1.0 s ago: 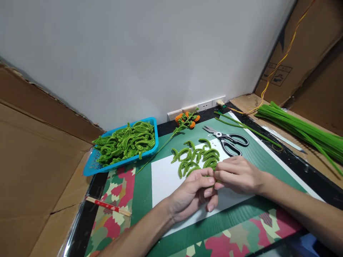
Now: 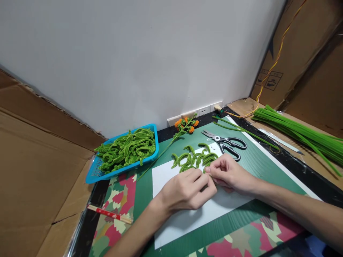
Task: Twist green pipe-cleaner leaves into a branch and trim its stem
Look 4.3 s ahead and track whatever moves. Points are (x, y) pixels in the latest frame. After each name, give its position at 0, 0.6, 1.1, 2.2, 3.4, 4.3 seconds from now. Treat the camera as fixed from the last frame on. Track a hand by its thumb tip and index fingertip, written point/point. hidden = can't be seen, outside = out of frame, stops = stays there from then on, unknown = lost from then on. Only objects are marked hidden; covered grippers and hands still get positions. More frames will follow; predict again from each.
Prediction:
green pipe-cleaner leaf: (204, 172) (197, 176) (206, 172) (204, 175) (210, 168) (210, 174)
left hand: (207, 182)/(210, 183) (207, 174)/(207, 176) (203, 178)/(204, 187) (208, 175)/(209, 181) (216, 174)/(215, 185) (219, 179)/(221, 194)
right hand: (202, 173)/(221, 181) (214, 171)/(210, 172) (205, 173)/(213, 179) (206, 174)/(215, 177) (213, 155)/(217, 163) (211, 165)/(218, 173)

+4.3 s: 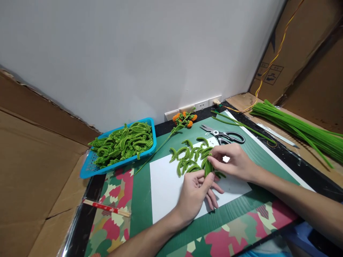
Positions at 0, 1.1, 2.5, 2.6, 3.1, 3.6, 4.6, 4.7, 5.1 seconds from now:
green pipe-cleaner leaf: (208, 168) (211, 170) (210, 170) (210, 170) (209, 167) (207, 164) (204, 161) (204, 163) (207, 167)
left hand: (217, 172)/(219, 187) (216, 174)/(221, 193) (213, 172)/(216, 188) (213, 172)/(215, 189) (212, 170)/(213, 187) (210, 169)/(206, 188) (204, 165)/(207, 174) (206, 166)/(207, 175) (213, 171)/(216, 179)
right hand: (210, 159)/(216, 166) (211, 166)/(203, 167) (209, 166)/(204, 163) (212, 166)/(204, 166) (211, 164)/(204, 162) (214, 161)/(208, 156) (210, 160)/(202, 159) stops

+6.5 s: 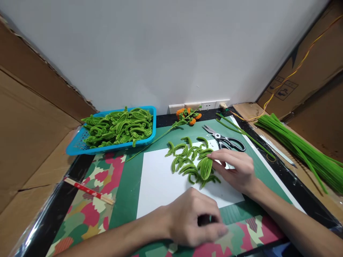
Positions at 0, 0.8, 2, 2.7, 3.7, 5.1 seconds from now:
green pipe-cleaner leaf: (205, 168) (205, 163) (211, 183) (209, 184) (209, 178) (209, 178)
green pipe cleaner: (228, 127) (228, 127) (228, 127) (228, 127) (230, 127) (212, 157)
left hand: (228, 232)/(216, 236) (228, 240)/(214, 240) (227, 234)/(214, 236) (227, 234)/(214, 235) (225, 230)/(212, 234) (193, 177)/(200, 163)
right hand: (212, 160)/(210, 161) (211, 159)/(213, 165) (214, 184)/(225, 185) (216, 185)/(220, 188) (233, 131)/(232, 132) (219, 158)/(218, 156)

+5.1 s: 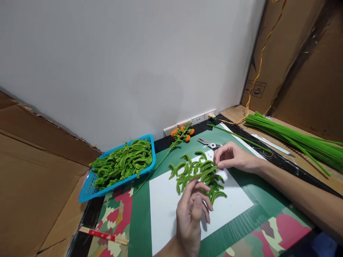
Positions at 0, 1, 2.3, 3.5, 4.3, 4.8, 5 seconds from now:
green pipe cleaner: (206, 172) (210, 195) (201, 183) (201, 186) (198, 185) (195, 182) (193, 180)
left hand: (197, 195)/(201, 179) (198, 207)/(214, 213) (198, 183)/(205, 203) (199, 182)/(200, 183) (189, 176)/(191, 180) (189, 180)/(196, 181) (190, 180)/(197, 175)
right hand: (217, 169)/(217, 167) (219, 184)/(215, 182) (210, 178)/(207, 180) (215, 182)/(213, 186) (210, 190)/(208, 189) (212, 180)/(210, 184) (215, 171)/(215, 177)

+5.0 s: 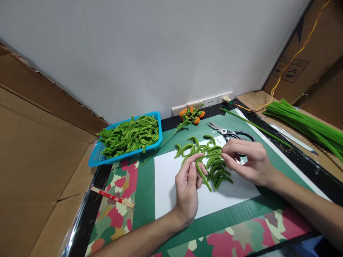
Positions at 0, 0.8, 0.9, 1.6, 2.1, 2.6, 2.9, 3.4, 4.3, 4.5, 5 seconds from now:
green pipe cleaner: (202, 161) (202, 158) (202, 158) (215, 163) (214, 168) (213, 168) (214, 166) stops
left hand: (196, 161)/(203, 157) (201, 165)/(207, 180) (199, 164)/(206, 182) (209, 168)/(211, 181) (209, 169)/(206, 185) (207, 164)/(207, 171) (209, 165)/(208, 170) (210, 164)/(211, 170) (212, 167)/(214, 180) (211, 165)/(212, 179) (211, 166)/(211, 182)
right hand: (225, 155)/(224, 161) (220, 156)/(221, 164) (219, 157)/(215, 162) (217, 170)/(216, 164) (215, 171)/(214, 170) (216, 171)/(215, 167) (216, 169)/(216, 165) (216, 168)/(216, 164) (216, 162)/(215, 160) stops

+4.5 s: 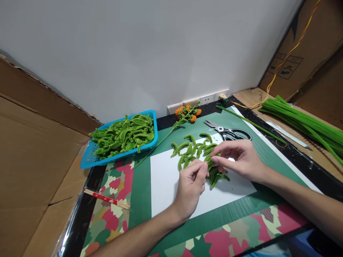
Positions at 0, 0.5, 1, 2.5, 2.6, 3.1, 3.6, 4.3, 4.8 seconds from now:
left hand: (207, 164)/(209, 178) (208, 165)/(208, 180) (208, 165)/(206, 181) (204, 161)/(211, 177) (203, 161)/(208, 178) (204, 162)/(208, 178) (205, 164)/(205, 179) (204, 161)/(211, 163) (202, 161)/(209, 169)
right hand: (212, 162)/(212, 159) (213, 162)/(212, 160) (213, 162)/(212, 158) (213, 163)/(202, 163) (213, 163)/(202, 160) (210, 165)/(202, 169) (212, 164)/(200, 165) (213, 160)/(206, 168) (211, 161)/(208, 172)

